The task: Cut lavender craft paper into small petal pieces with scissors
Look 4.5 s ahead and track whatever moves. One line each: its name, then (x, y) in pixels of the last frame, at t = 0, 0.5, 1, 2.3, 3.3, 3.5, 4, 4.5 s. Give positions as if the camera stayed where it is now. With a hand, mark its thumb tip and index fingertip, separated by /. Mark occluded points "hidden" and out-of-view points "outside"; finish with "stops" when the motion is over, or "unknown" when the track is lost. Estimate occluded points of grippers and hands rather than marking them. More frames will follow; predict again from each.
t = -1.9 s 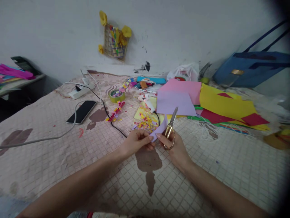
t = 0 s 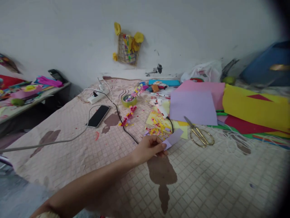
long lavender paper strip: (173, 139) (170, 133) (174, 139) (178, 141) (181, 142) (181, 142) (176, 144) (180, 143)
left hand: (169, 145)/(164, 148) (168, 138)/(165, 142) (169, 144)/(167, 149) (168, 145)/(165, 150) (165, 140)/(166, 149) (167, 143)/(165, 149) stops

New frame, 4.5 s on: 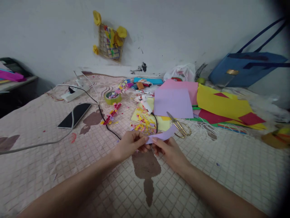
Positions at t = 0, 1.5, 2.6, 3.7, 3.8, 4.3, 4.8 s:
long lavender paper strip: (163, 136) (164, 132) (159, 132) (156, 134) (156, 133) (156, 131) (153, 131)
left hand: (151, 138)/(148, 144) (151, 143)/(151, 136) (151, 141)/(148, 134) (150, 141)/(146, 135) (149, 138)/(147, 134) (151, 142)/(150, 142) (150, 140)/(148, 142)
right hand: (153, 138)/(153, 144) (155, 135)/(155, 144) (154, 137)/(154, 141) (154, 137)/(154, 140) (155, 136)/(154, 140) (156, 136)/(156, 140) (158, 133)/(154, 141)

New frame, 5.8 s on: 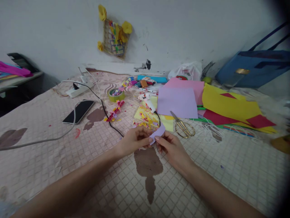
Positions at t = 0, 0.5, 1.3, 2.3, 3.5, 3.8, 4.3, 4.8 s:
gold-handled scissors: (182, 124) (182, 124) (182, 124) (185, 115) (156, 146) stops
long lavender paper strip: (158, 133) (161, 131) (166, 131) (154, 127) (150, 126) stops
left hand: (155, 141)/(153, 137) (154, 139)/(151, 143) (153, 137)/(150, 140) (147, 129)/(143, 132) (146, 127)/(143, 129) stops
right hand: (156, 137)/(157, 141) (155, 138)/(154, 138) (156, 136)/(155, 140) (181, 120)/(182, 121) (154, 144)/(156, 157) (153, 145)/(157, 157) stops

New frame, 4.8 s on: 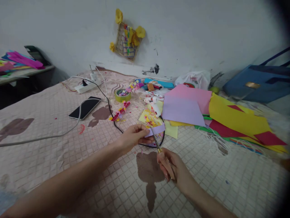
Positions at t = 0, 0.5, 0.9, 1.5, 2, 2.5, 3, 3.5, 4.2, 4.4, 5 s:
gold-handled scissors: (160, 152) (172, 139) (172, 138) (173, 137) (173, 138) (170, 147) (166, 154) (166, 153) (165, 154) (164, 154) (163, 158)
long lavender paper strip: (157, 130) (167, 136) stops
small folded lavender paper piece: hidden (154, 143) (156, 147) (157, 145) (157, 147) (151, 131) (148, 126) (150, 131) (149, 134) stops
left hand: (151, 131)/(148, 133) (159, 142)/(155, 146) (159, 145)/(154, 147) (161, 145)/(156, 147) (161, 147)/(156, 148) (153, 132)/(149, 135) (147, 126)/(148, 130) (151, 132)/(148, 136) (152, 136)/(147, 138) (151, 136)/(147, 138) (149, 137)/(145, 138)
right hand: (157, 152)/(159, 164) (164, 144)/(165, 149) (161, 147)/(164, 147) (162, 146)/(165, 146) (162, 146)/(165, 146) (176, 146)/(163, 157) (174, 146)/(161, 169) (172, 143)/(164, 167) (172, 147)/(163, 169) (170, 148)/(163, 169) (170, 151)/(161, 171)

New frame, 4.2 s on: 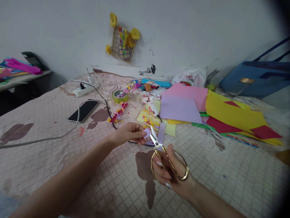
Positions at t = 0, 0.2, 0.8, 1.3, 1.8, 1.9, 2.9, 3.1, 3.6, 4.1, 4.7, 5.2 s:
gold-handled scissors: (162, 151) (161, 152) (160, 155) (160, 156) (158, 156) (158, 156) (179, 130) (175, 124) (161, 135) (186, 123) (175, 124) (190, 118)
long lavender paper strip: (161, 133) (161, 133) (161, 133) (161, 133) (161, 133) (161, 133) (161, 133) (161, 133) (159, 137) (182, 122) hidden hidden
small folded lavender paper piece: (147, 133) (147, 133) (145, 133) (144, 134) (144, 134) (144, 134) (144, 133) (144, 132) (145, 133) (145, 133) (156, 132) (154, 128)
left hand: (149, 135)/(145, 137) (148, 135)/(145, 137) (146, 136)/(143, 137) (145, 135)/(142, 136) (145, 136)/(141, 136) (145, 136)/(141, 137) (145, 134)/(141, 136) (146, 133)/(141, 137) (145, 134)/(142, 138) (145, 134)/(142, 137) (159, 133)/(154, 137) (156, 130)/(152, 130)
right hand: (169, 144)/(160, 166) (167, 145)/(160, 166) (167, 148)/(159, 168) (165, 150)/(158, 169) (164, 151)/(156, 169) (164, 151)/(156, 170) (169, 138)/(175, 141) (170, 131)/(174, 130) (169, 138)/(163, 139) (188, 122)/(182, 122) (165, 132)/(169, 130) (182, 124)/(185, 124)

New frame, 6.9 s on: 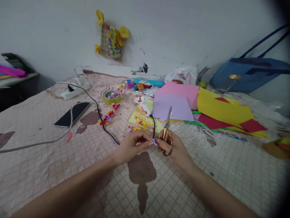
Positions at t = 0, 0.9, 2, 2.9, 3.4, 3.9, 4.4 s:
gold-handled scissors: (167, 130) (165, 132) (168, 121) (166, 126) (166, 127) (164, 129) (164, 130)
small folded lavender paper piece: (154, 142) (150, 142) (150, 161) stops
small lavender paper piece: hidden hidden (165, 126) (156, 132) (153, 136) (154, 141) (154, 141)
left hand: (153, 144)/(152, 144) (155, 145)/(149, 147) (151, 164)/(145, 167) (151, 142)/(150, 136) (152, 141)/(151, 141) stops
right hand: (157, 139)/(161, 139) (154, 142)/(159, 141) (170, 128)/(170, 125) (160, 133)/(161, 130) (158, 134)/(160, 137) (155, 140)/(159, 138) (155, 141)/(158, 138)

